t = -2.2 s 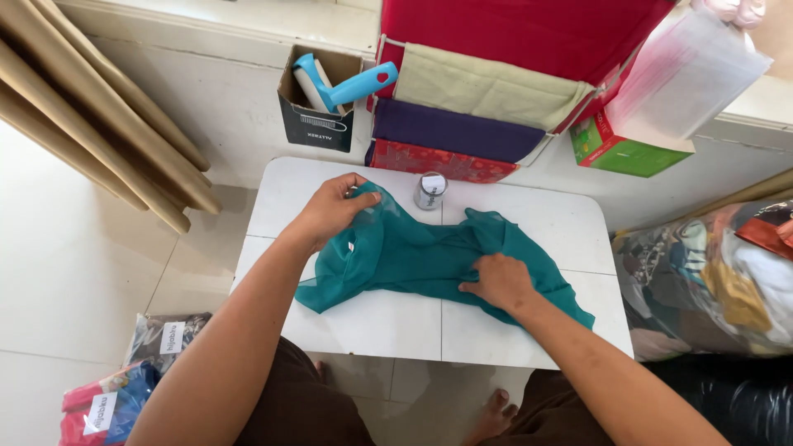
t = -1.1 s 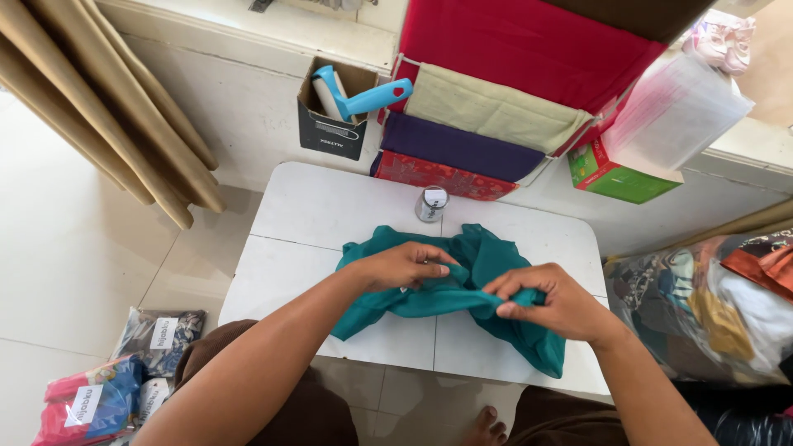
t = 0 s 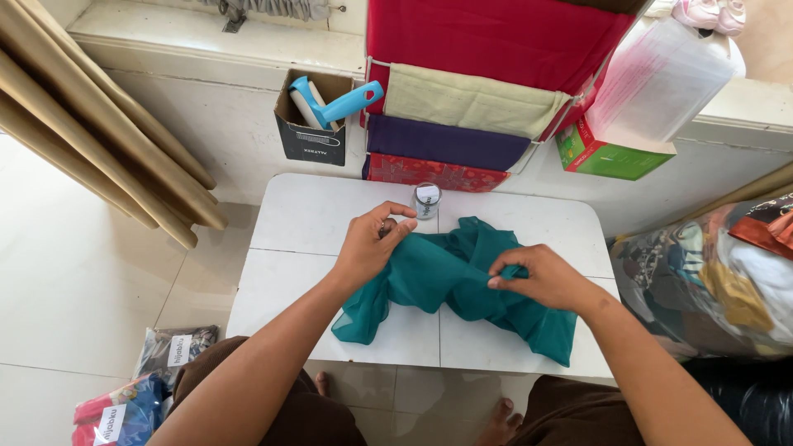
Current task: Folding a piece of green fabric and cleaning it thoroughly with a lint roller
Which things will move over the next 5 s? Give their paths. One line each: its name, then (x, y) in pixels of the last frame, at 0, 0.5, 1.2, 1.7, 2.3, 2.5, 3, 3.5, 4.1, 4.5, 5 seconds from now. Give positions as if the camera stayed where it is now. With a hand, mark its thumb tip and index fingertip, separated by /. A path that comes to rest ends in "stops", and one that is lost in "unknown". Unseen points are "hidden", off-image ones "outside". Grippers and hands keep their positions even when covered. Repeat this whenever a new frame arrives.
teal green sheer fabric: (452, 275) (446, 287) (447, 297) (443, 299) (449, 303) (450, 300) (443, 295) (427, 241) (414, 284) (415, 298) (422, 309)
left hand: (411, 224)/(415, 215) (434, 262)/(439, 238) (422, 278)/(423, 271) (421, 278)/(409, 281) (429, 289)/(420, 285) (428, 289)/(407, 296) (419, 274)/(411, 271) (157, 155)/(155, 163) (328, 383)/(321, 369) (456, 368)/(459, 349) (380, 214)/(384, 218)
right hand: (492, 283)/(489, 280) (450, 283)/(446, 240) (425, 271)/(427, 261) (432, 267)/(421, 234) (430, 281)/(427, 244) (432, 269)/(427, 242) (434, 261)/(427, 237) (590, 221)/(581, 205) outside outside (599, 247)/(603, 217)

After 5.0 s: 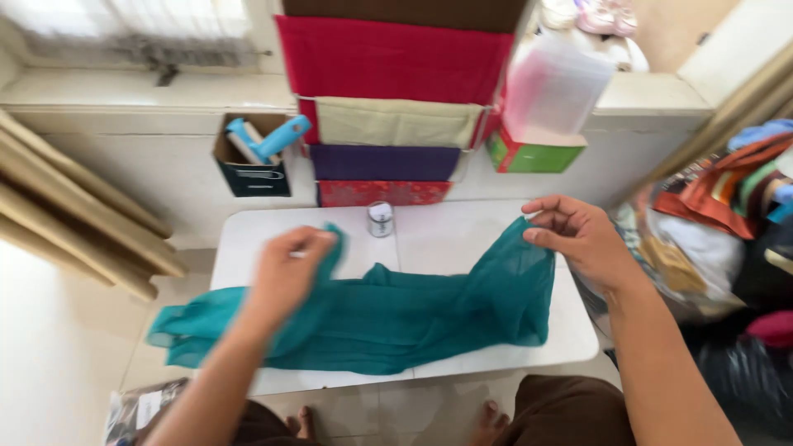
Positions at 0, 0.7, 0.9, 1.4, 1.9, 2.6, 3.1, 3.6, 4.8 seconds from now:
teal green sheer fabric: (378, 320) (384, 329) (378, 326) (347, 316) (228, 343) (314, 254) (329, 332) (332, 326) (344, 305)
left hand: (327, 236)/(333, 239) (394, 280)/(389, 281) (377, 280)/(375, 280) (274, 430)/(269, 417) outside outside (101, 202)/(116, 211) (289, 261)/(287, 268) (317, 259)/(320, 254)
right hand: (527, 237)/(527, 209) (407, 268)/(403, 260) (431, 241)/(416, 236) (379, 314)/(389, 357) (424, 284)/(440, 282) (580, 275)/(590, 249) outside (370, 352)/(370, 334) (338, 348)/(345, 335)

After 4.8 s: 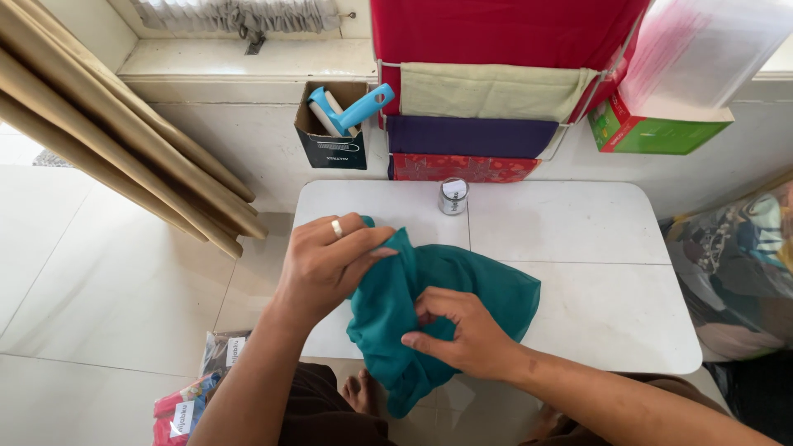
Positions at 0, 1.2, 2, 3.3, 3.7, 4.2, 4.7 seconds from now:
teal green sheer fabric: (415, 291) (421, 320) (417, 314) (360, 257) (317, 237) (429, 244) (420, 231)
left hand: (393, 244)/(395, 237) (399, 285)/(407, 274) (384, 248)/(387, 236) (180, 58)/(180, 70) (41, 34)/(54, 48) (80, 50)/(104, 107) (67, 40)/(98, 88)
right hand: (406, 332)/(413, 320) (419, 335)/(414, 300) (411, 308)/(420, 301) (429, 355)/(458, 327) (505, 386)/(539, 327) (667, 300)/(700, 261) outside

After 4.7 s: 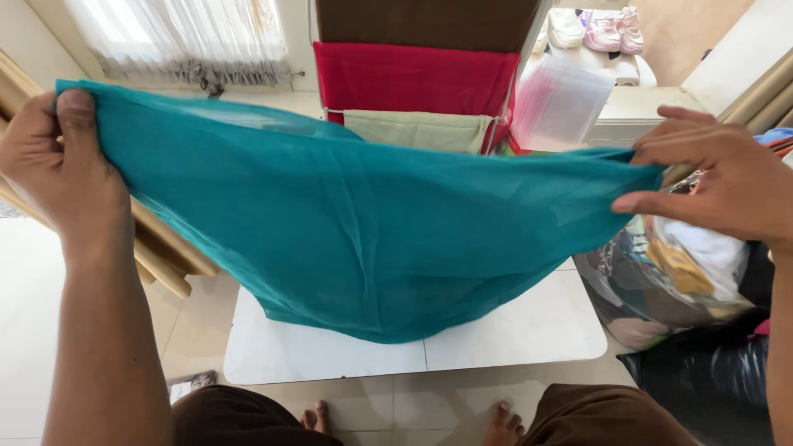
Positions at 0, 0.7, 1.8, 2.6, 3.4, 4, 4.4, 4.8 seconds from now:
teal green sheer fabric: (365, 229) (374, 241) (396, 305) (421, 274) (410, 283) (408, 276) (400, 280) (399, 284)
left hand: (69, 85)/(89, 123) (123, 104)/(134, 138) (388, 285)/(390, 268) (349, 301)/(349, 298) (342, 329)/(339, 329) (335, 338)/(318, 320) (334, 327)/(320, 313) (347, 307)/(331, 299)
right hand: (614, 212)/(625, 192) (693, 197)/(650, 221) (389, 324)/(398, 307) (372, 307)/(362, 298) (383, 355)/(377, 356) (394, 310)/(381, 303) (401, 296)/(387, 300) (382, 327)/(380, 314)

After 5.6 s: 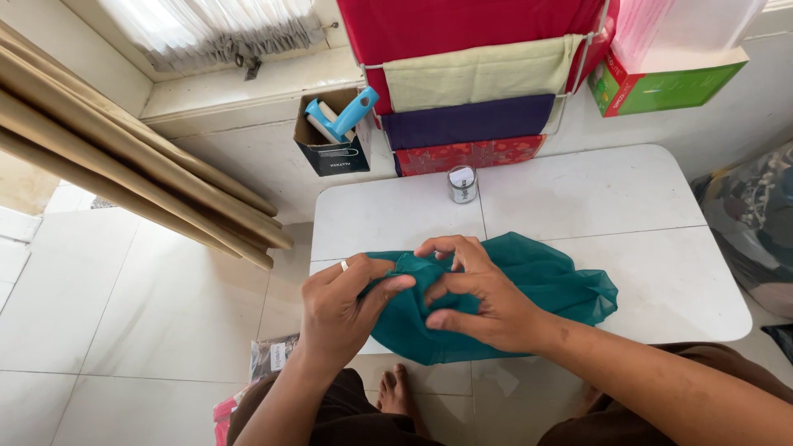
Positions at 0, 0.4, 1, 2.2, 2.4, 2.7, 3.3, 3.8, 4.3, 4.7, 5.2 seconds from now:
teal green sheer fabric: (458, 301) (460, 315) (468, 303) (343, 251) (348, 265) (363, 265) (379, 260) (405, 254) (450, 205) (425, 234) (458, 343)
left hand: (408, 278)/(396, 275) (398, 250)/(386, 252) (397, 228)/(382, 236) (33, 98)/(19, 111) (53, 129)/(37, 144) (69, 139)/(59, 157) (77, 140)/(62, 155) (61, 110)/(67, 117) (51, 68)/(65, 86) (126, 123)/(134, 143) (229, 214)/(236, 234)
right hand: (425, 313)/(431, 310) (442, 285)/(433, 284) (452, 316)/(468, 314) (512, 306)/(528, 278) (543, 290)/(578, 269) (593, 320)/(632, 288) (673, 227)/(679, 210) outside outside outside outside

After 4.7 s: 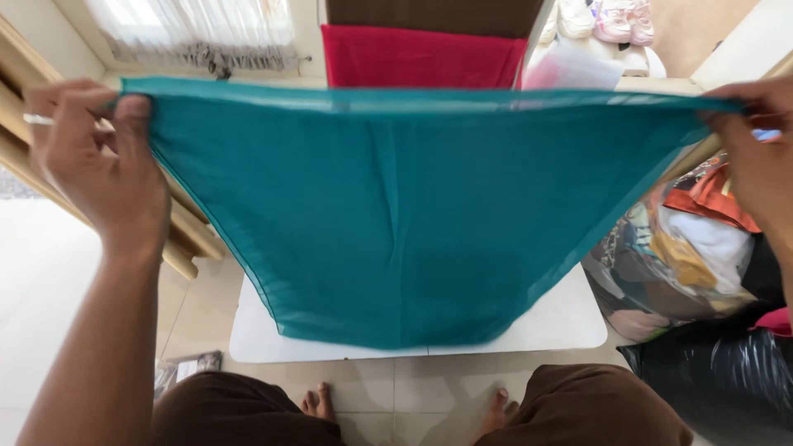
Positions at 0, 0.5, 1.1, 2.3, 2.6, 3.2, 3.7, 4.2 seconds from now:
teal green sheer fabric: (403, 211) (411, 316) (400, 148) (402, 284) (391, 280) stops
blue-handled lint roller: (299, 134) (299, 134) (299, 134) (299, 134) (299, 134) (299, 134) (299, 134) (383, 202)
left hand: (144, 90)/(135, 110) (207, 193)/(207, 215) (74, 62)/(81, 77) (287, 227)/(282, 237) (318, 261)/(304, 244) (338, 326)/(338, 301) (330, 327)/(338, 313) (339, 341)/(342, 317)
right hand: (706, 115)/(700, 99) (659, 244)/(637, 237) (563, 276)/(559, 244) (525, 232)/(520, 227) (494, 262)/(498, 227) (433, 262)/(428, 241) (326, 129)/(276, 112) (401, 204)/(397, 181)

